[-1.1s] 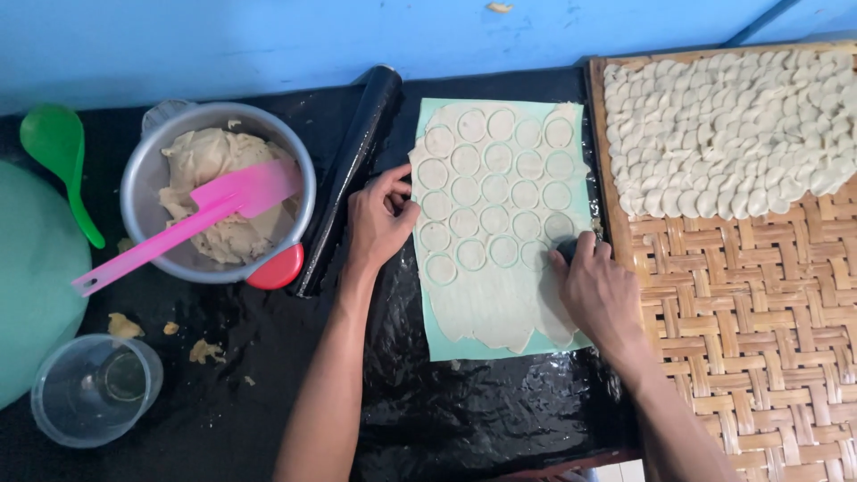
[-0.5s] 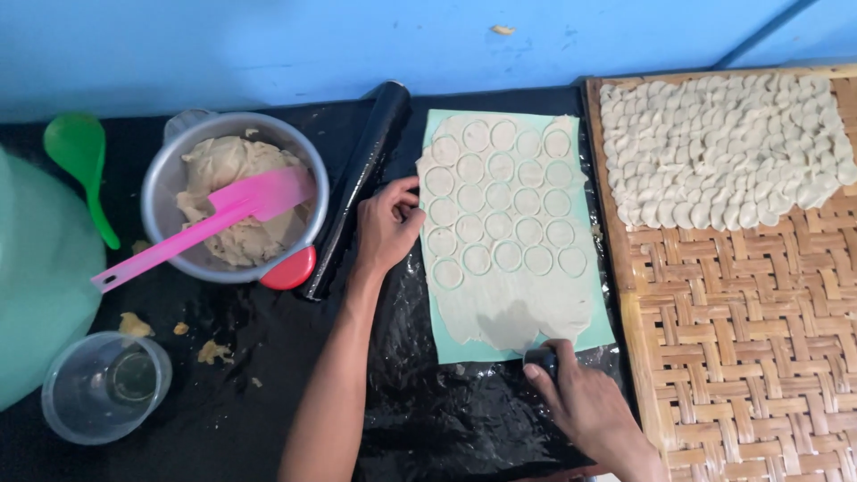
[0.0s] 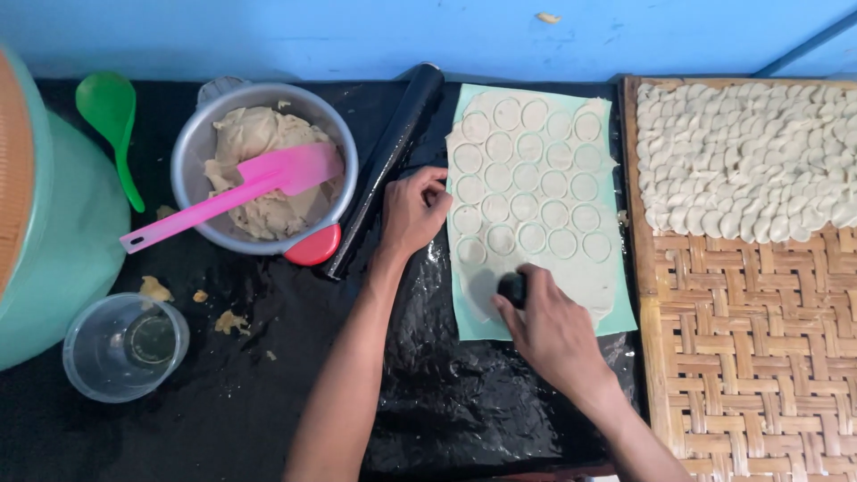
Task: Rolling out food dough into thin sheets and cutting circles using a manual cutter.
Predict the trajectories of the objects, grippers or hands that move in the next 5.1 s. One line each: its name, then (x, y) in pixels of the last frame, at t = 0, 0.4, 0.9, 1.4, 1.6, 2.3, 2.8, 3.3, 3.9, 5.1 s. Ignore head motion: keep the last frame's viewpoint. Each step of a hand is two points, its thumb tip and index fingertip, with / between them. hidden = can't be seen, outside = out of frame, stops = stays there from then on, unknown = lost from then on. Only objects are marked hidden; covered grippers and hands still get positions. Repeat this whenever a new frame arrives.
small black round dough cutter: (512, 287) (471, 276) (511, 266) (502, 299) (498, 296) (505, 267) (499, 262) (542, 267) (530, 263) (553, 283)
right hand: (497, 298)/(526, 272) (456, 284)/(489, 272) (496, 274)/(524, 259) (489, 310)/(515, 285) (485, 305)/(518, 289) (493, 278)/(518, 255) (485, 271)/(515, 256) (529, 279)/(556, 254) (517, 271)/(547, 262) (543, 289)/(566, 281)

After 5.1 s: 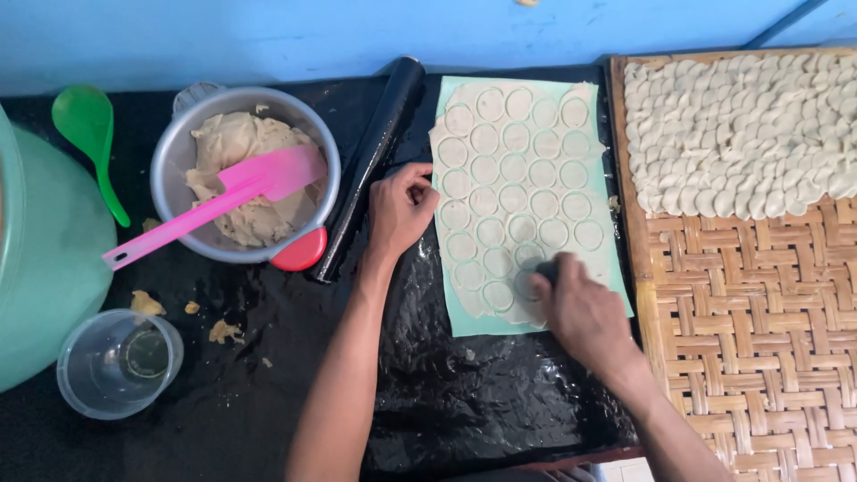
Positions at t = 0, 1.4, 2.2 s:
small black round dough cutter: (546, 273) (608, 270) (600, 260)
right hand: (537, 280)/(560, 271) (593, 277)/(624, 257) (589, 263)/(617, 264)

